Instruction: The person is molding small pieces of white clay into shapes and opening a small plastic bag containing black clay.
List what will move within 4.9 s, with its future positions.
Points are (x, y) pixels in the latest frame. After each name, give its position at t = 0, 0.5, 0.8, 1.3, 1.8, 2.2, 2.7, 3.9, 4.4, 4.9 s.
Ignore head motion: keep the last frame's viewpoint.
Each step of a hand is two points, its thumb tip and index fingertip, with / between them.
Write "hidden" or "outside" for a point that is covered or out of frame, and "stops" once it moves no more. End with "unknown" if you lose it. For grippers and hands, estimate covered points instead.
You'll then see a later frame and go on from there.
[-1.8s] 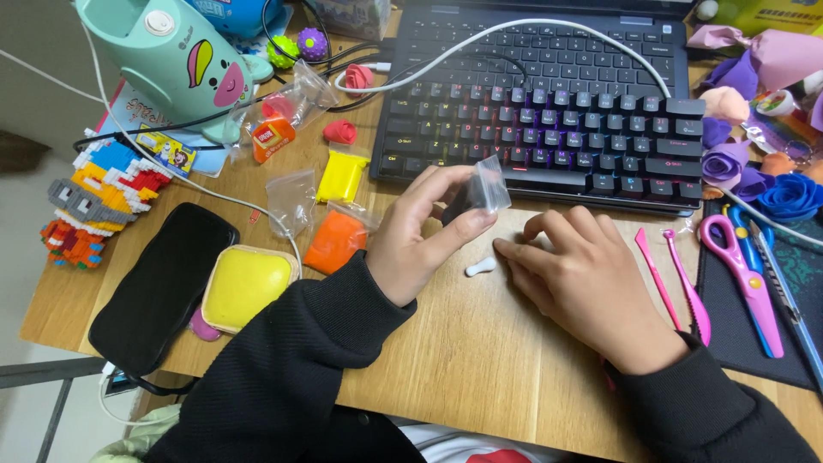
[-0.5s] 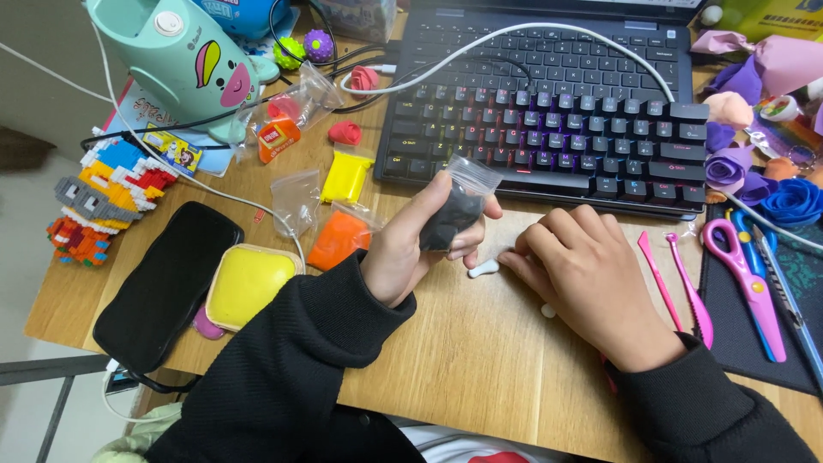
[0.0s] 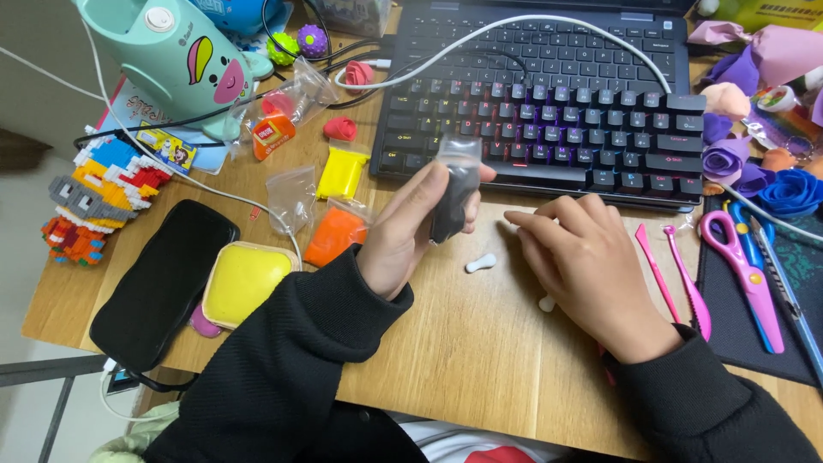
small plastic bag of black clay: (454, 190) (448, 189) (448, 189) (451, 192) (450, 190) (450, 193) (445, 191) (517, 261) stops
left hand: (439, 165)/(492, 176) (432, 161)/(488, 171) (431, 159)/(490, 173) (434, 163)/(492, 175) (435, 164)/(491, 176) (433, 165)/(490, 177) (427, 164)/(484, 171) (531, 278)/(535, 233) stops
right hand: (521, 237)/(511, 217) (513, 248)/(514, 242) (521, 257)/(509, 244) (522, 211)/(540, 215) (509, 217)/(521, 217) (562, 211)/(525, 217) (600, 221)/(599, 225) (541, 280)/(541, 265) (538, 266)/(540, 270) (537, 274)/(532, 269)

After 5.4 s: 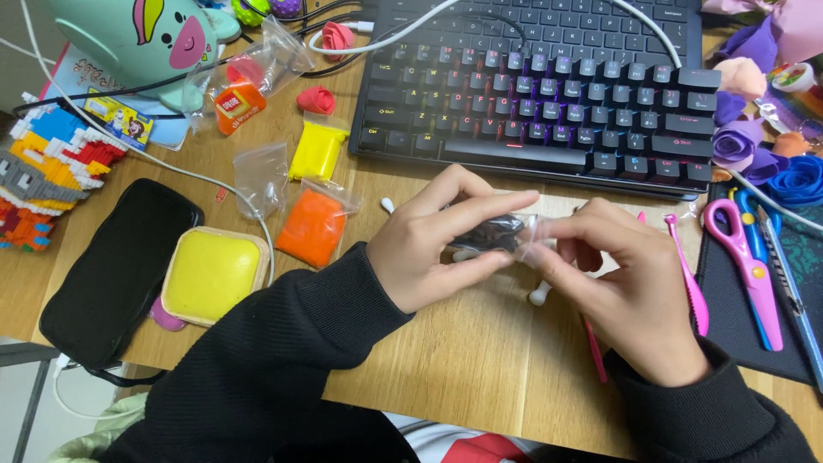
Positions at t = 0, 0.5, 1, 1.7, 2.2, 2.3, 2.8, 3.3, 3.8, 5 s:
small plastic bag of black clay: (499, 234) (510, 245) (511, 238) (504, 223) (504, 236) (507, 240) (485, 222) stops
left hand: (509, 254)/(528, 192) (508, 247)/(537, 207) (510, 245)/(535, 203) (498, 225)/(522, 182) (503, 232)/(529, 193) (508, 245)/(532, 199) (518, 261)/(519, 174) (521, 265)/(524, 180) stops
right hand: (526, 250)/(526, 236) (536, 242)/(539, 242) (536, 237)/(538, 235) (566, 222)/(554, 211) (547, 234)/(542, 223) (546, 235)/(542, 227) (579, 218)/(564, 214) (592, 220)/(566, 215) (605, 213)/(593, 250) (613, 199)/(586, 230)

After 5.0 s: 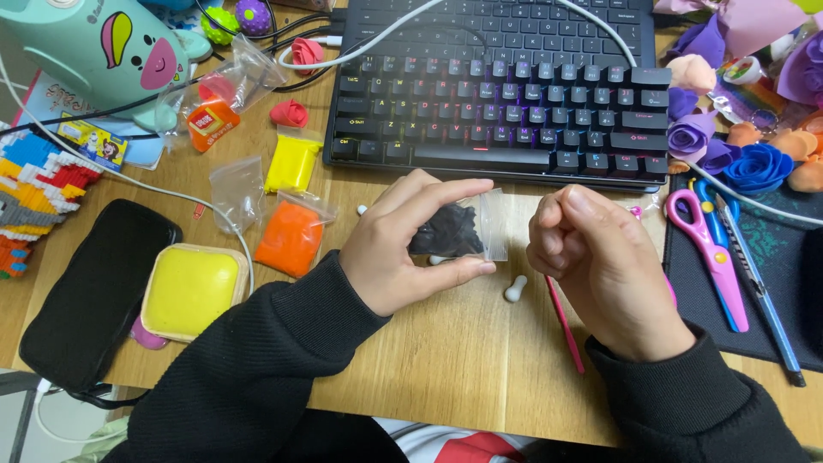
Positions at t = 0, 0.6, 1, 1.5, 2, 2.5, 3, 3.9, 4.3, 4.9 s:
small plastic bag of black clay: (457, 228) (458, 227) (439, 229) (435, 228) (445, 226) (446, 235) (440, 234) (412, 227) (419, 223) (410, 208)
left hand: (491, 267)/(487, 187) (491, 267)/(487, 187) (483, 258)/(438, 197) (444, 205)/(451, 201) (453, 210)/(466, 205) (462, 221)/(471, 178) (457, 211)/(466, 158) (419, 199)/(441, 125) (410, 179)/(418, 110) (455, 220)/(432, 137)
right hand: (569, 197)/(547, 228) (552, 210)/(536, 208) (566, 212)/(564, 226) (551, 203)/(530, 230) (538, 216)/(520, 224) (534, 221)/(516, 227) (533, 219)/(514, 227) (539, 215)/(521, 224) stops

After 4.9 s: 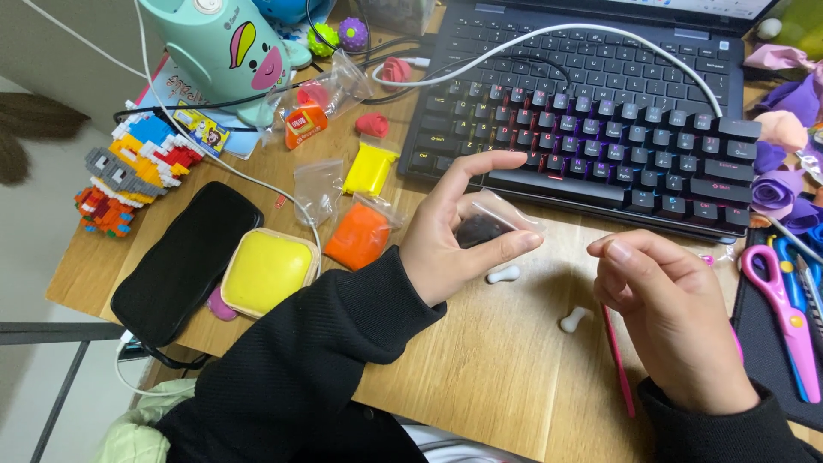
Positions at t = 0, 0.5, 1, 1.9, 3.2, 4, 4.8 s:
small plastic bag of black clay: (491, 225) (494, 225) (494, 241) (438, 188) hidden (306, 157) (306, 157)
left hand: (536, 243)/(523, 162) (503, 197)/(516, 140) (495, 215)/(505, 130) (424, 145)/(405, 63) (350, 129)/(337, 86) (549, 224)/(575, 225) (546, 250)/(564, 252)
right hand: (612, 248)/(591, 256) (613, 247)/(592, 255) (612, 248)/(592, 256) (613, 248)/(592, 256) (609, 237)/(572, 243) (585, 255)/(571, 253) (619, 232)/(600, 269)

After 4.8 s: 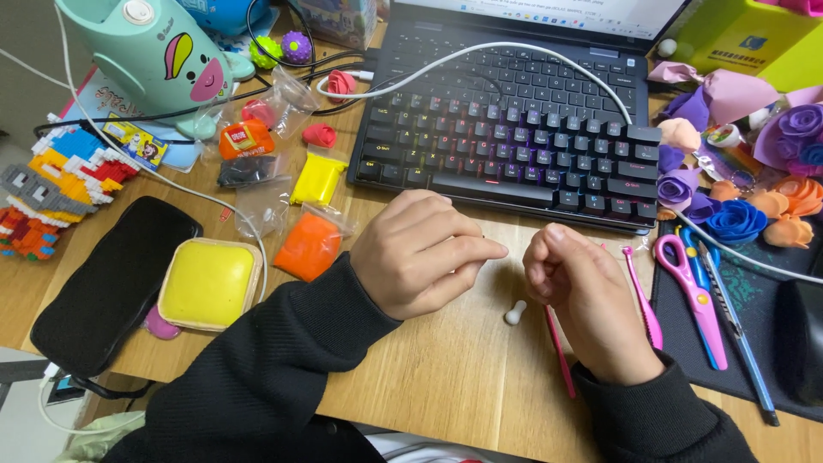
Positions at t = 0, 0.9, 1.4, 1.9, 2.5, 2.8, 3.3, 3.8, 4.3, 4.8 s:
tiny bit of black clay: hidden hidden (510, 250) hidden hidden hidden (493, 251) (492, 251) (499, 256) (491, 255)
right hand: (551, 229)/(537, 264) (519, 251)/(518, 267) (515, 255)/(510, 259) (535, 237)/(530, 262) (523, 238)/(512, 251) (522, 241)/(512, 243) (495, 252)/(488, 260) (492, 254)/(487, 247) stops

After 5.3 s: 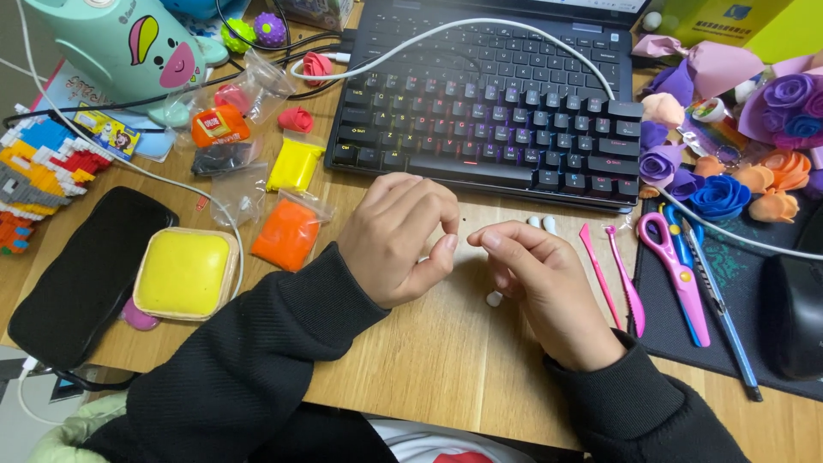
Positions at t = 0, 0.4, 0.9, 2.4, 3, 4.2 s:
tiny bit of black clay: (471, 241) (472, 240) (472, 239) (482, 233) (484, 234) (491, 221)
left hand: (452, 235)/(450, 239) (456, 237)/(451, 242) (465, 237)/(463, 233) (474, 227)/(471, 227) (475, 229)/(472, 228) (461, 213)/(462, 212)
right hand: (485, 234)/(472, 237) (477, 239)/(468, 237) (482, 240)/(471, 234) (482, 236)/(479, 236) (484, 237)/(479, 242) (501, 224)/(485, 226)

